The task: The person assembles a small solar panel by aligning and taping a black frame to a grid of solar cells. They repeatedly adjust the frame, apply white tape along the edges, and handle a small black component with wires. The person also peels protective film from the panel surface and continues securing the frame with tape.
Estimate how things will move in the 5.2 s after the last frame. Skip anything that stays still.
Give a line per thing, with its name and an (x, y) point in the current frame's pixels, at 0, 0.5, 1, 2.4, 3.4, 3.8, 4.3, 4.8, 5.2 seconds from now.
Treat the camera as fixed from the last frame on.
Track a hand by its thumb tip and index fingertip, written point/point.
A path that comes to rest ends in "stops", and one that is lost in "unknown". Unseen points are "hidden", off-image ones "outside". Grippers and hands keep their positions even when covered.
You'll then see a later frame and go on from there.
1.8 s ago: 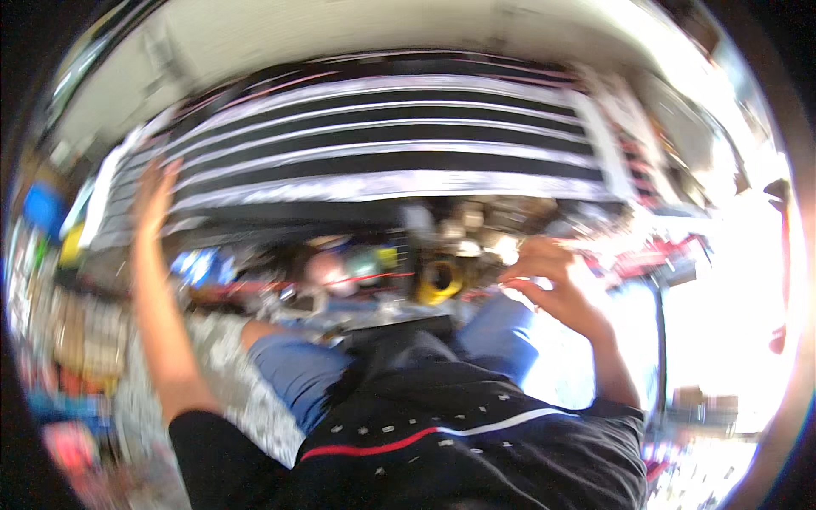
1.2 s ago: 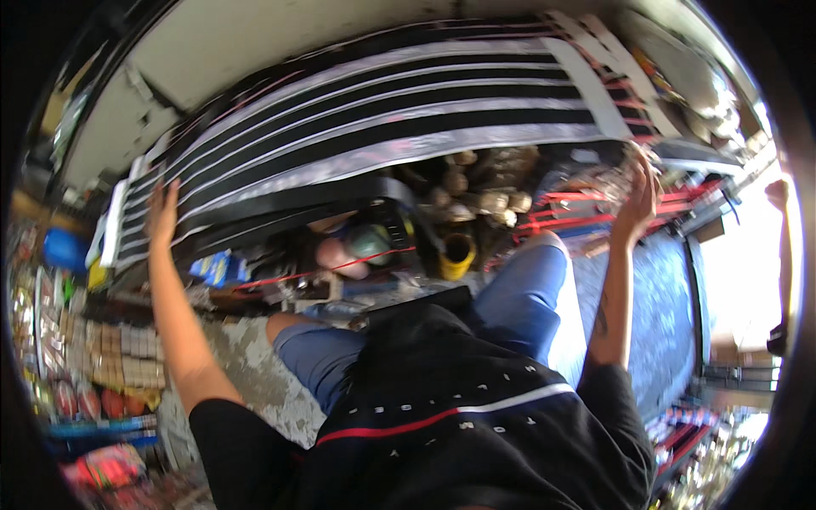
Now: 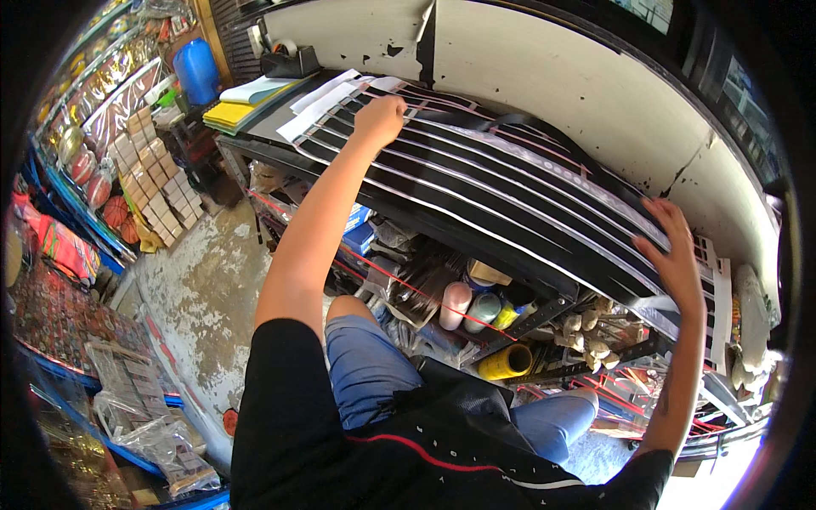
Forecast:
printed transfer paper sheet: (504, 191) (475, 177) (475, 177) (473, 176) (483, 181) (478, 183) (507, 196) (509, 199) (595, 235)
bunch of black printed lanyard straps: (504, 198) (470, 184) (470, 184) (469, 182) (478, 189) (473, 191) (495, 207) (508, 207) (585, 237)
strip of paper tape: hidden (383, 149) (383, 149) (388, 140) (383, 142) (374, 143) (397, 139) (420, 214) (602, 317)
left hand: (407, 110)/(402, 113) (415, 113)/(409, 100) (416, 116)/(408, 105) (409, 110)/(402, 106) (378, 101)/(366, 93) (382, 107)/(362, 95) (379, 98)/(366, 84) (373, 130)/(365, 109) (344, 125)/(348, 107)
right hand: (636, 245)/(644, 204) (427, 108)/(428, 108) (416, 105)/(426, 110) (410, 95)/(416, 98) (412, 119)/(408, 115) (426, 128)/(423, 122) (455, 153)/(453, 148) (472, 258)/(475, 250) (591, 410)/(596, 403)

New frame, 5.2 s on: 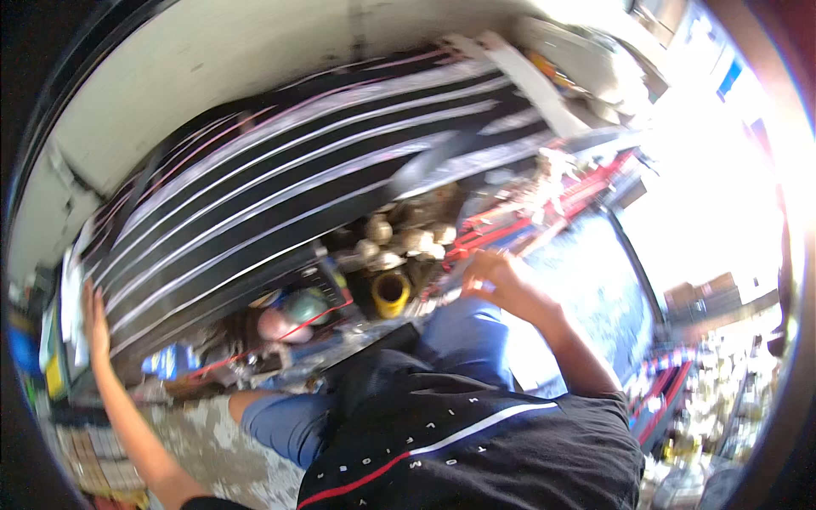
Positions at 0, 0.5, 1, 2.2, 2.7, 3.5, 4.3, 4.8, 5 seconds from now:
printed transfer paper sheet: (287, 178) (287, 178) (287, 178) (248, 213) (245, 219) (226, 234) (237, 229) (235, 230) (248, 221)
bunch of black printed lanyard straps: (291, 185) (291, 185) (291, 185) (271, 205) (266, 214) (252, 231) (265, 225) (263, 225) (273, 218)
strip of paper tape: (351, 245) (547, 166) hidden hidden hidden hidden hidden hidden hidden
left hand: (100, 298)/(92, 278) (100, 302)/(92, 284) (105, 290)/(90, 285) (102, 265)/(99, 267) (95, 264)/(95, 265) (94, 286)/(90, 278) (99, 288)/(88, 287) (94, 293)/(83, 276) (101, 286)/(98, 281)
right hand: (473, 293)/(471, 283) (543, 166)/(552, 165) (540, 170)/(547, 145) (110, 274)/(111, 254) (103, 279)/(101, 268) (94, 268)/(90, 260) (104, 230)/(96, 227) (90, 254)/(94, 235) (111, 272)/(110, 258)

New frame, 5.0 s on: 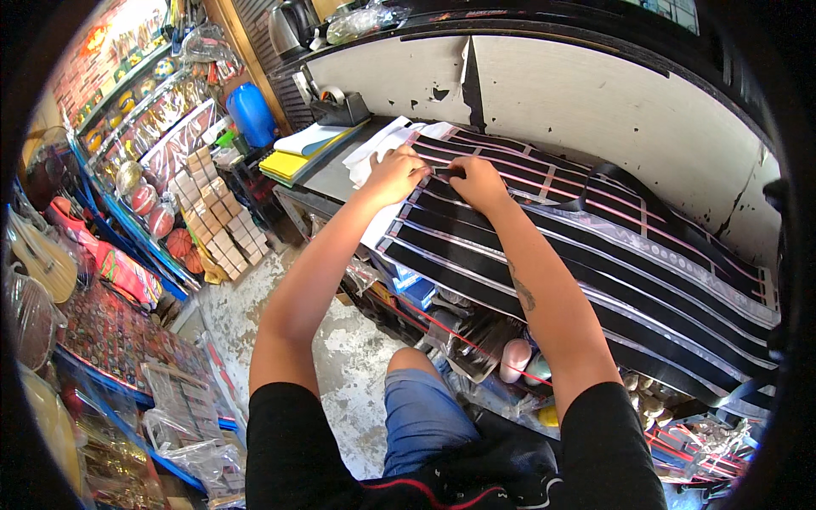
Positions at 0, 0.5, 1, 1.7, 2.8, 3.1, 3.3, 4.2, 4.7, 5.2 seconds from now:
printed transfer paper sheet: (580, 274) (580, 279) (575, 283) (572, 278) (589, 267) (594, 270) (615, 279) (592, 266) (591, 261) (601, 281)
bunch of black printed lanyard straps: (580, 283) (581, 288) (577, 294) (577, 293) (595, 279) (599, 282) (613, 290) (596, 286) (593, 280) (596, 293)
strip of paper tape: (403, 210) (405, 214) (415, 212) (400, 218) (384, 201) (398, 192) (396, 187) (356, 215) (370, 212) (284, 242)
left hand: (425, 175)/(423, 169) (426, 184)/(424, 180) (406, 186)/(407, 185) (374, 167)/(377, 165) (363, 152)/(359, 153) (404, 196)/(384, 181) (402, 193)/(380, 187) (356, 208)/(339, 208) (367, 184)/(351, 183) (291, 235)/(283, 233)
right hand: (446, 178)/(452, 168) (447, 188)/(447, 174) (451, 183)/(447, 174) (424, 184)/(435, 180) (417, 199)/(421, 192) (415, 198)/(418, 195) (412, 204)/(416, 199) (415, 215)/(427, 203) (399, 246)/(406, 230) (410, 221)/(433, 221)

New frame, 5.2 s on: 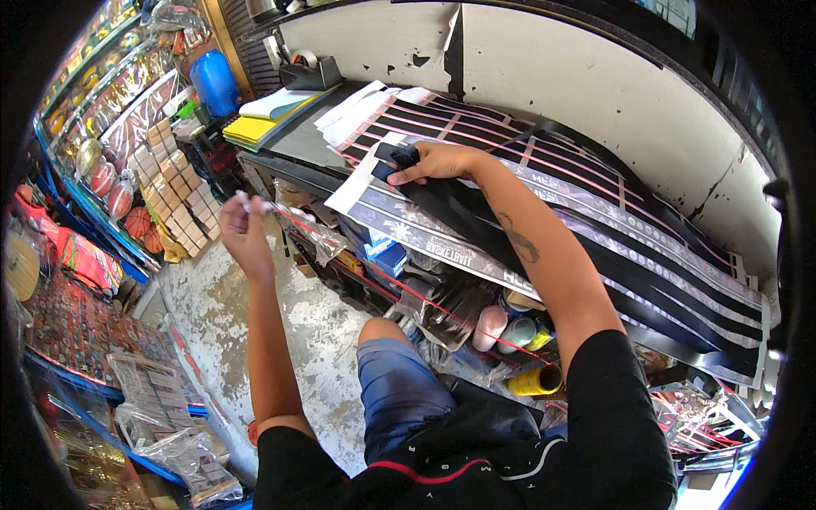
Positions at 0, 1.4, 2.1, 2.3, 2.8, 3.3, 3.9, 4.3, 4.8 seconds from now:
bunch of black printed lanyard straps: (574, 261) (598, 184) (597, 185) (601, 188) (613, 180) (618, 188) (622, 171) (648, 186) (648, 186)
left hand: (260, 199)/(251, 197) (539, 193)/(542, 179) (508, 142)/(502, 133) (510, 140)/(504, 133) (511, 140)/(508, 127) (514, 143)/(504, 125) (513, 148)/(506, 129) (453, 92)/(457, 88) (484, 197)/(486, 152)
right hand: (388, 183)/(410, 184) (530, 160)/(537, 127) (576, 230)/(593, 218) (620, 249)/(622, 231) (701, 225)/(696, 217) (673, 280)/(670, 242) (714, 208)/(709, 186) (704, 276)/(709, 259) (727, 269)/(728, 259)

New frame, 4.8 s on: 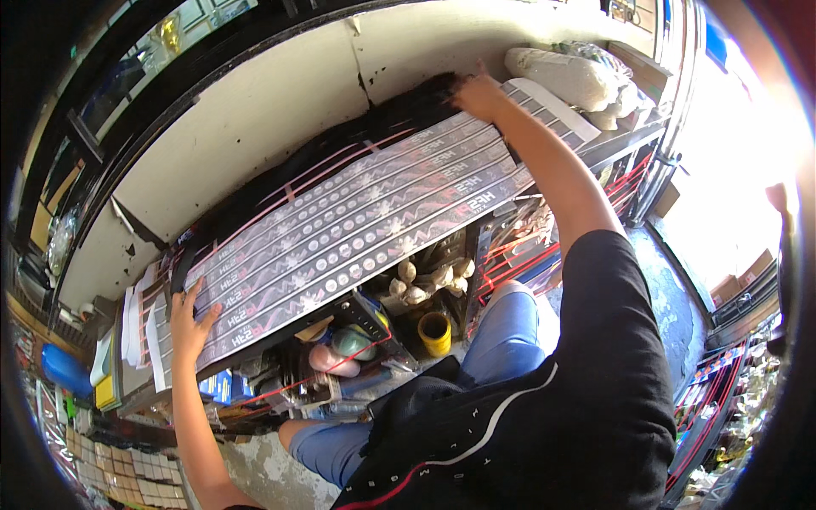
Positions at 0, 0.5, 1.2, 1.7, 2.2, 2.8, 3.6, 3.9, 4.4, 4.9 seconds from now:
printed transfer paper sheet: (344, 223) (344, 223) (344, 223) (366, 183) (633, 331) (650, 348) (640, 273) (579, 303) (667, 323) (628, 316)
left hand: (220, 307)/(197, 278) (440, 356)/(385, 255) (340, 308)/(314, 255) (255, 328)/(248, 290) (572, 368)/(623, 355) (585, 332)/(611, 310) (589, 333)/(598, 276) (576, 357)/(608, 337) (596, 364)/(593, 254) (582, 341)/(569, 347)
right hand: (448, 105)/(444, 98) (409, 265)/(378, 242) (525, 193)/(558, 170) (548, 265)/(534, 229) (705, 315)/(719, 285) (689, 352)/(688, 349) (673, 336)/(677, 304) (652, 328)/(652, 303) (702, 365)/(722, 343) (715, 342)/(698, 317)

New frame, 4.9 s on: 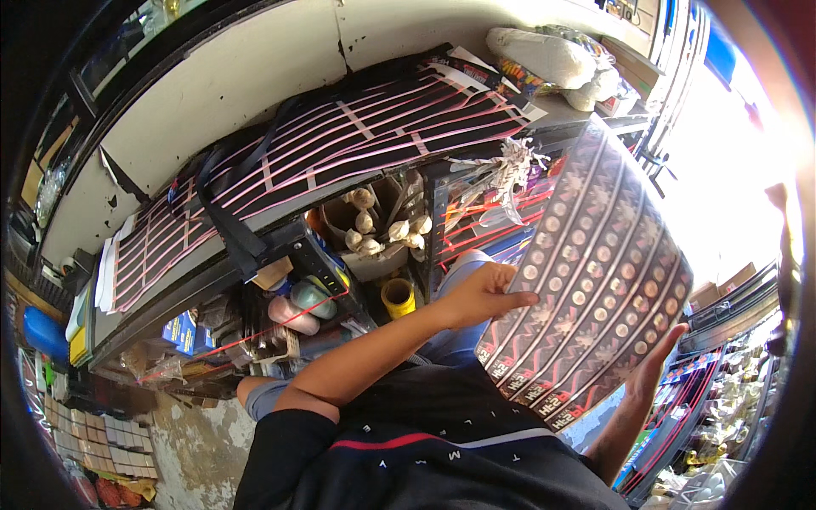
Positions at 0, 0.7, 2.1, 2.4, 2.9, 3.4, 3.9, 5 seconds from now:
printed transfer paper sheet: (593, 287) (606, 326) (533, 335) (533, 335) hidden hidden hidden hidden
bunch of black printed lanyard straps: (242, 153) (242, 153) (242, 153) (242, 153) (242, 153) (231, 160) (237, 142) (314, 327)
left hand: (537, 298)/(524, 305) (559, 312)/(572, 281) (232, 256)/(233, 197) (181, 258)/(203, 214) (163, 235)/(162, 214) (248, 352)/(246, 344) (257, 374)/(256, 367) (268, 386)/(262, 345)
right hand: (687, 321)/(670, 299) (630, 369)/(705, 300) (459, 340)/(469, 337) (495, 329)/(498, 322) (360, 156)/(340, 118) (279, 138)/(281, 118) (290, 99)/(278, 93) (396, 260)/(344, 248)

